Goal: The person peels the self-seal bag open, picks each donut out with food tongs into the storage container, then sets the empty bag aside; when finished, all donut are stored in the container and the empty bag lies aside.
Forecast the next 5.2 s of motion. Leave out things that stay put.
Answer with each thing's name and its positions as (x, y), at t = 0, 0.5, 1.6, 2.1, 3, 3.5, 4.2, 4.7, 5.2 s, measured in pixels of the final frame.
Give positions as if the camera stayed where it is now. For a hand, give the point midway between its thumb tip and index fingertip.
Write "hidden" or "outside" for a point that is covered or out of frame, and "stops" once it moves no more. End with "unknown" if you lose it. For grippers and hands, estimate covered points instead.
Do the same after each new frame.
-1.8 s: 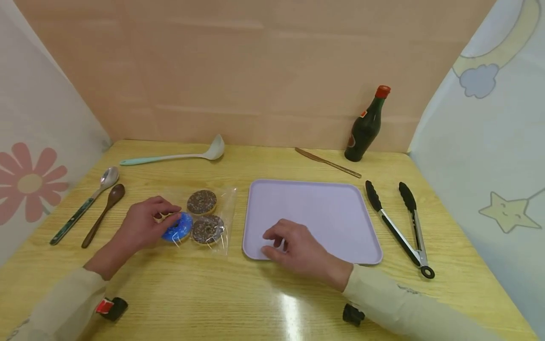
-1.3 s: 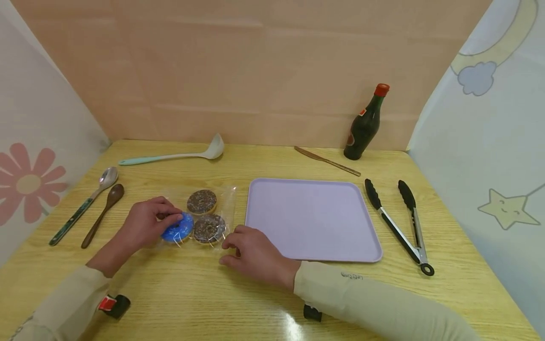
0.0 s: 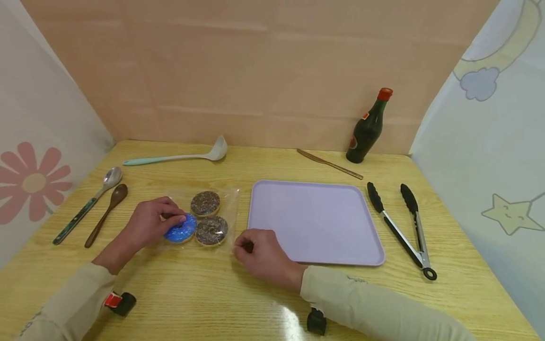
right hand: (236, 254) (243, 251) (246, 229) (248, 229) (242, 210) (250, 213) (240, 205) (246, 203) (257, 202)

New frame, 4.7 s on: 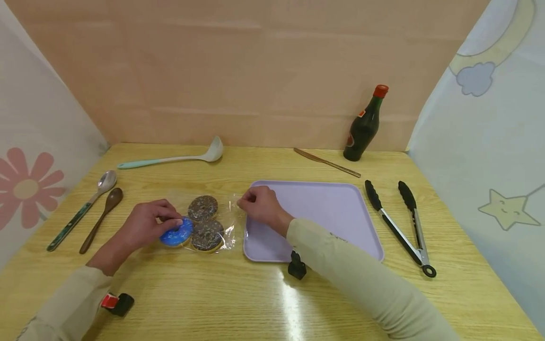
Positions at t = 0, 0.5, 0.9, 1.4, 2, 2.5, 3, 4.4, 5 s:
black and steel food tongs: (406, 228) (406, 228) (406, 228) (406, 228) (406, 228) (406, 228) (406, 228) (404, 222) (343, 218)
left hand: (181, 224) (181, 225) (180, 222) (183, 220) (179, 216) stops
right hand: (243, 204) (254, 203) (246, 220) (245, 227) (245, 229) (246, 228) (315, 238) (413, 239) (363, 230)

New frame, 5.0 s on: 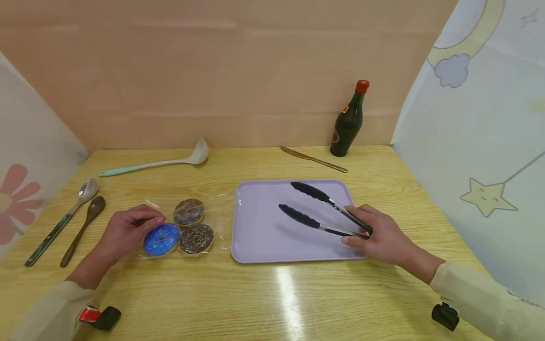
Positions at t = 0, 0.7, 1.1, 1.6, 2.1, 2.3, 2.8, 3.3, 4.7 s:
black and steel food tongs: (329, 215) (270, 221) (259, 227) (254, 229) (248, 232) (247, 233) (248, 232) (268, 223) (313, 213)
chocolate sprinkle donut: (197, 239) (197, 239) (197, 239) (197, 239) (197, 239) (197, 239) (196, 243) (214, 227) (265, 204)
right hand: (350, 225) (294, 224) (282, 227) (277, 226) (272, 227) (271, 227) (272, 228) (291, 224) (336, 218)

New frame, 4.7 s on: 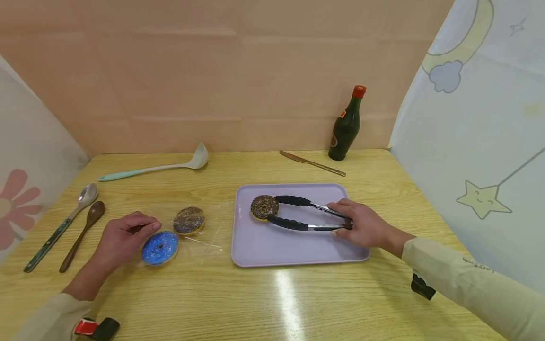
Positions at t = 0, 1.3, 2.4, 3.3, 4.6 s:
black and steel food tongs: (312, 216) (259, 234) (234, 234) (240, 236) (331, 253)
chocolate sprinkle donut: (189, 221) (189, 221) (189, 221) (197, 219) (283, 225)
right hand: (334, 221) (280, 239) (252, 240) (264, 244) (355, 271)

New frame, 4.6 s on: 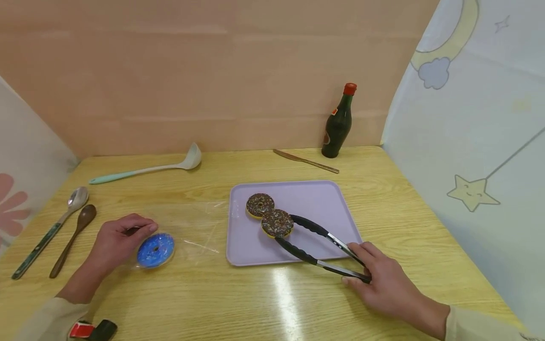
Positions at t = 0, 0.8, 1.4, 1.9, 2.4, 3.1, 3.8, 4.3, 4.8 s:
black and steel food tongs: (325, 250) (335, 229) (334, 226) (292, 233) (250, 238) (223, 240) (215, 243) (213, 242) (226, 238)
chocolate sprinkle donut: (277, 224) (295, 204) stops
blue frosted donut: (156, 250) (156, 250) (156, 250) (156, 250) (156, 250) (156, 250) (156, 250) (158, 252) (173, 241)
right hand: (349, 267) (361, 245) (360, 238) (316, 243) (274, 243) (246, 241) (239, 242) (237, 240) (250, 237)

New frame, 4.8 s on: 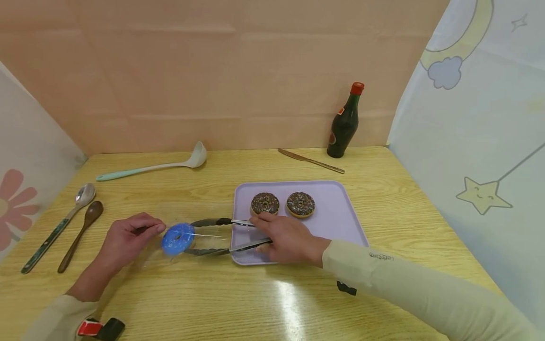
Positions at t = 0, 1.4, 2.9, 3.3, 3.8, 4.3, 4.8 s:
black and steel food tongs: (231, 237) (259, 239) (369, 224) (373, 227) (376, 228) (374, 230) (384, 218)
blue frosted donut: (178, 239) (212, 236) (325, 197) (335, 202) stops
left hand: (163, 230) (161, 229) (157, 231) (157, 231) (154, 231) stops
right hand: (255, 236) (284, 245) (397, 243) (403, 246) (405, 246) (404, 248) (406, 237)

